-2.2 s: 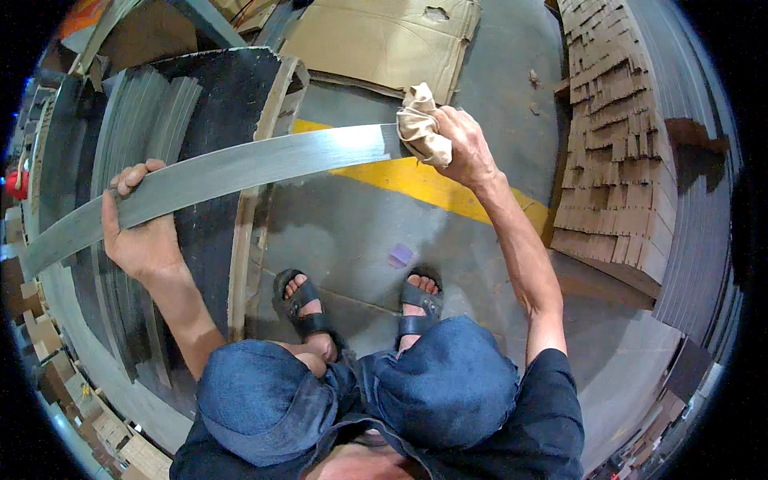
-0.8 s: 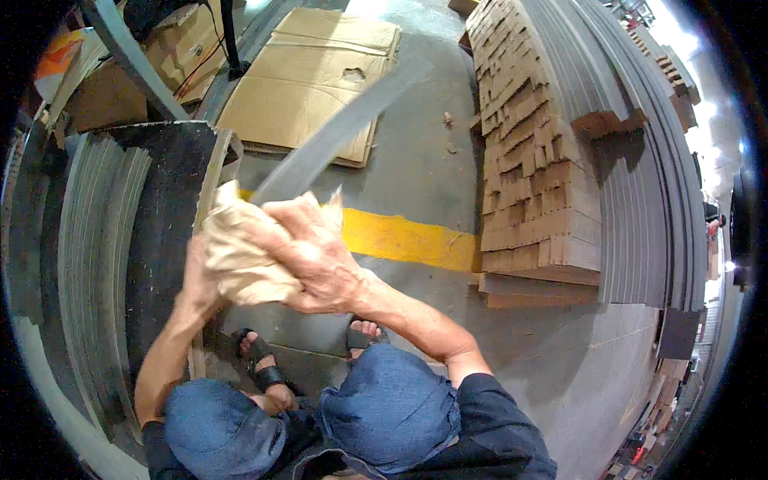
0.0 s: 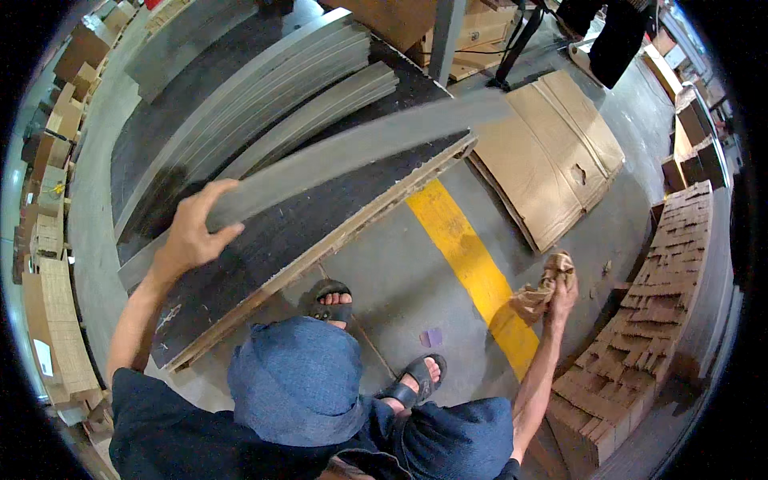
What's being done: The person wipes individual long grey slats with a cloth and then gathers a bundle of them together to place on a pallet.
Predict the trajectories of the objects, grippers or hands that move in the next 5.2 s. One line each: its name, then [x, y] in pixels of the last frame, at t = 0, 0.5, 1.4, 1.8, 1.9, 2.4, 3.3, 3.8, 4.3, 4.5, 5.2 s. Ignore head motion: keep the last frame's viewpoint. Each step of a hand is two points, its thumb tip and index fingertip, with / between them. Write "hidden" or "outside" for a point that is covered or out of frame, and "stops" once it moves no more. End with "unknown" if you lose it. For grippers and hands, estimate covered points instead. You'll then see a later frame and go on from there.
beige cloth: [542, 288] [512, 280] [494, 284] [483, 284] [482, 286] [484, 280] [506, 305] stops
long grey slat: [318, 162] [276, 135] [253, 135] [263, 131] [263, 131] hidden hidden hidden hidden hidden hidden
left hand: [239, 230]/[239, 185] [219, 203]/[226, 191] [213, 164]/[204, 184] [219, 176]/[212, 174] [228, 179]/[217, 160] [223, 176]/[218, 147] [460, 348]/[472, 335] [458, 346]/[466, 334] [451, 347]/[460, 334] [449, 343]/[458, 331] [445, 343]/[454, 331]
right hand: [562, 272]/[564, 264] [518, 269]/[520, 261] [500, 277]/[503, 268] [489, 277]/[492, 269] [486, 276]/[489, 268] [481, 275]/[489, 263] unknown

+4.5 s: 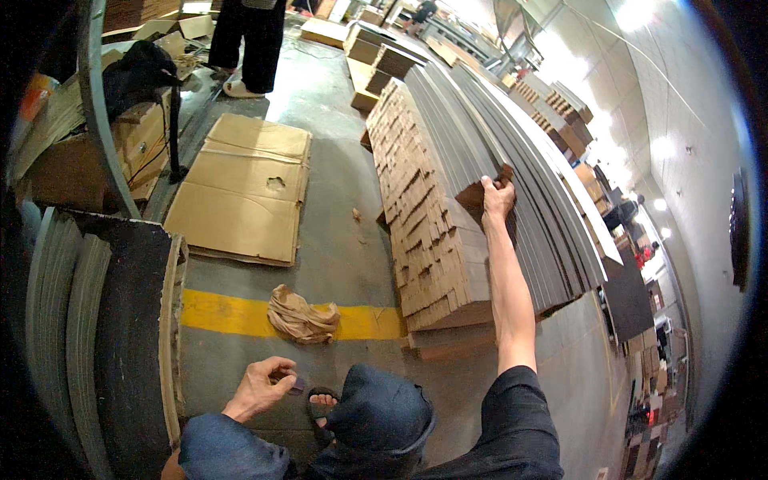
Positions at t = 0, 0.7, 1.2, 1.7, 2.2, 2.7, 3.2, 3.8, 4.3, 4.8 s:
beige cloth: [301, 318] [301, 318] [301, 318] [301, 318] [301, 318] [300, 311] [293, 315] [230, 220] [256, 234] [227, 295]
long grey slat: hidden hidden hidden [440, 131] [409, 161] [250, 221] [221, 264] [223, 290] [211, 306] [235, 293]
long grey slat: hidden hidden hidden hidden [409, 165] [257, 222] [233, 260] stops
long grey slat: hidden hidden hidden hidden [410, 168] [260, 224] [239, 257] stops
left hand: [292, 378]/[291, 366] [292, 380]/[290, 368] [299, 383]/[297, 372] [294, 372]/[293, 360] [421, 202]/[403, 206] [238, 313]/[226, 299] [228, 351]/[216, 340] [210, 403]/[194, 386] [203, 418]/[190, 401] [183, 403]/[178, 375]
right hand: [483, 177]/[496, 179] [487, 180]/[504, 190] [493, 169]/[470, 185] [478, 165]/[454, 172] [397, 234]/[379, 239] [281, 337]/[282, 303] [293, 320]/[293, 304] [235, 234]/[224, 224] [274, 220]/[268, 214] [236, 292]/[226, 285]

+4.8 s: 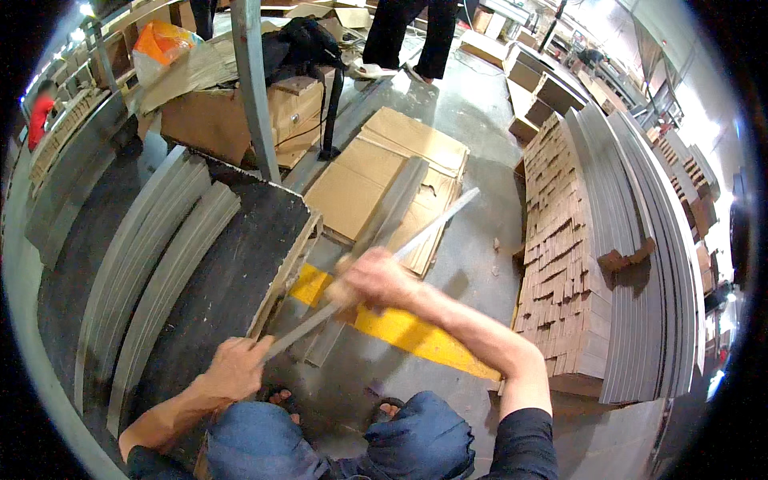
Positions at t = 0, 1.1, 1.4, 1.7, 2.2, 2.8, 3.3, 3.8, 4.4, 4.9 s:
beige cloth: [350, 286] [382, 251] [411, 262] [410, 279] [357, 295] [338, 334] [482, 253] [388, 295] [371, 316] [431, 279]
long grey slat: [360, 288] [383, 262] [434, 242] [444, 223] [342, 283] [370, 308] [318, 300] [329, 308] [360, 290] [402, 254]
left hand: [257, 367]/[266, 342] [325, 344]/[313, 306] [368, 333]/[360, 295] [386, 326]/[383, 298] [270, 307]/[293, 261] [274, 348]/[279, 322] [230, 348]/[233, 319] [227, 349]/[232, 321] [330, 358]/[328, 317] [353, 369]/[342, 319]
right hand: [360, 286]/[352, 277] [425, 241]/[417, 227] [436, 247]/[439, 235] [415, 270]/[426, 249] [371, 315]/[347, 268] [347, 320]/[340, 305] [480, 255]/[478, 245] [389, 296]/[384, 277] [352, 314]/[358, 296] [403, 281]/[413, 264]

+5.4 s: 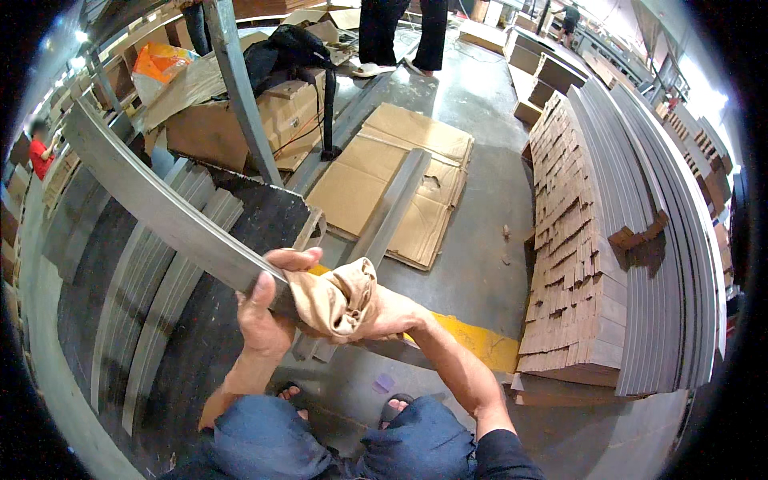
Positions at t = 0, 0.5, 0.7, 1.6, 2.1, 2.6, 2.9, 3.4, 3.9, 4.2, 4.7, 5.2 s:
beige cloth: [334, 300] [314, 281] [339, 260] [438, 296] [404, 331] [409, 336] [409, 337] [407, 339] [396, 338] [388, 352] [322, 311] [487, 215]
long grey slat: [246, 274] [240, 284] [248, 282] [216, 293] [113, 330] [157, 280] [157, 287] [179, 257] [179, 257] [179, 257] hidden hidden
long grey slat: [372, 240] [372, 240] [372, 240] [372, 240] [372, 240] [372, 240] [372, 240] [372, 240] [372, 240] [366, 255] [374, 261] [374, 299]
left hand: [261, 278]/[296, 256] [261, 288]/[281, 283] [264, 289]/[290, 282] [184, 282]/[197, 246] [60, 273]/[85, 265] [149, 337]/[130, 318] [154, 342]/[136, 323] [157, 340]/[140, 317] [305, 330]/[300, 302] [339, 316]/[327, 296] [334, 336]/[328, 314] [272, 404]/[265, 385]
right hand: [338, 343]/[317, 300] [339, 296]/[331, 295] [366, 271]/[359, 274] [382, 310]/[380, 298] [403, 340]/[402, 317] [417, 343]/[410, 316] [418, 342]/[412, 318] [417, 344]/[411, 320] [399, 338]/[402, 325] [392, 354]/[397, 334] [332, 318]/[332, 292] [492, 204]/[488, 203]

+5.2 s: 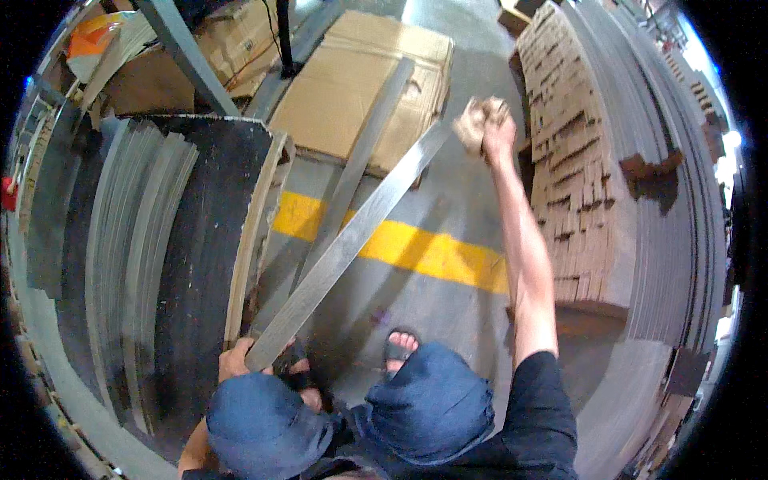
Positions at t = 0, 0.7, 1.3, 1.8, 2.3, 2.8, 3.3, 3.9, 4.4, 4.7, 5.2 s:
beige cloth: [478, 122] [481, 116] [312, 255] [474, 106] [376, 155] [267, 209] [437, 199] [344, 240] [332, 261] [319, 239] [367, 183]
long grey slat: [356, 234] [365, 243] [338, 206] [350, 229] [389, 118] [210, 207] [192, 242] [168, 240] [200, 181] [371, 133] [385, 181]
left hand: [268, 367]/[256, 347] [277, 353]/[265, 329] [314, 303]/[295, 278] [282, 344]/[267, 319] [338, 259]/[322, 226] [191, 191]/[209, 168] [103, 252]/[115, 260] [273, 255]/[222, 217] [301, 230]/[278, 228] [333, 262]/[288, 187] [291, 313]/[275, 277]
right hand: [484, 111]/[478, 109] [481, 112]/[478, 106] [331, 282]/[312, 264] [469, 121]/[465, 113] [329, 189]/[344, 160] [311, 240]/[296, 207] [428, 206]/[431, 188] [334, 265]/[319, 231] [325, 281]/[311, 246] [326, 262]/[325, 228] [391, 168]/[392, 169]

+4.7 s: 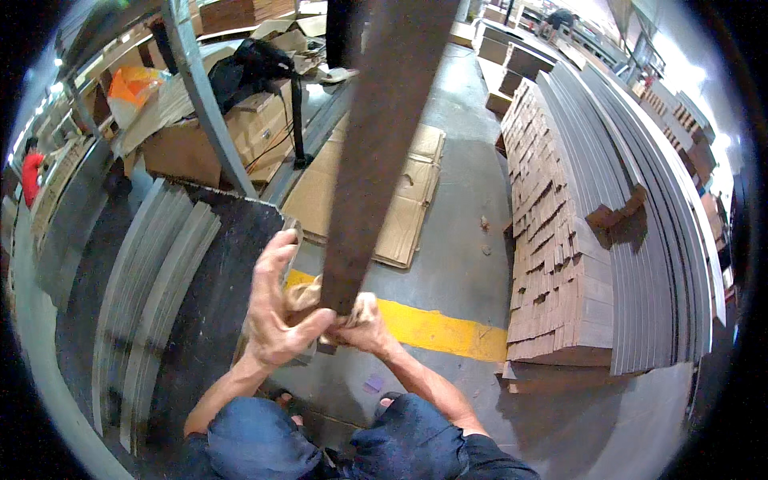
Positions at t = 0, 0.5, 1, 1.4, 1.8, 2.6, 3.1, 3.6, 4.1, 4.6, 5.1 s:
beige cloth: [314, 302] [353, 261] [460, 207] [462, 219] [352, 278] [401, 290] [378, 312] [379, 314] [374, 318] [354, 307] [390, 196]
long grey slat: [356, 222] [370, 261] [334, 319] [327, 316] [337, 314] [211, 306] [137, 305] [146, 315] [147, 333] [147, 333] hidden
long grey slat: [350, 253] [350, 253] [350, 253] [350, 253] [350, 253] [350, 253] [350, 253] [350, 253] [350, 253] [355, 251] [333, 291]
left hand: [322, 314]/[292, 256] [288, 366]/[277, 334] [208, 406]/[202, 384] [215, 404]/[221, 372] [277, 398]/[282, 402] [184, 386]/[172, 352] [135, 363]/[116, 344] [148, 365]/[129, 344] [317, 338]/[301, 308] [345, 339]/[335, 325] [278, 403]/[271, 382]
right hand: [319, 320]/[320, 294] [371, 249]/[372, 250] [476, 194]/[469, 185] [478, 202]/[467, 193] [381, 272]/[371, 269] [404, 279]/[404, 272] [375, 304]/[377, 293] [376, 306]/[377, 293] [388, 302]/[379, 302] [350, 327]/[345, 317] [394, 205]/[402, 185]

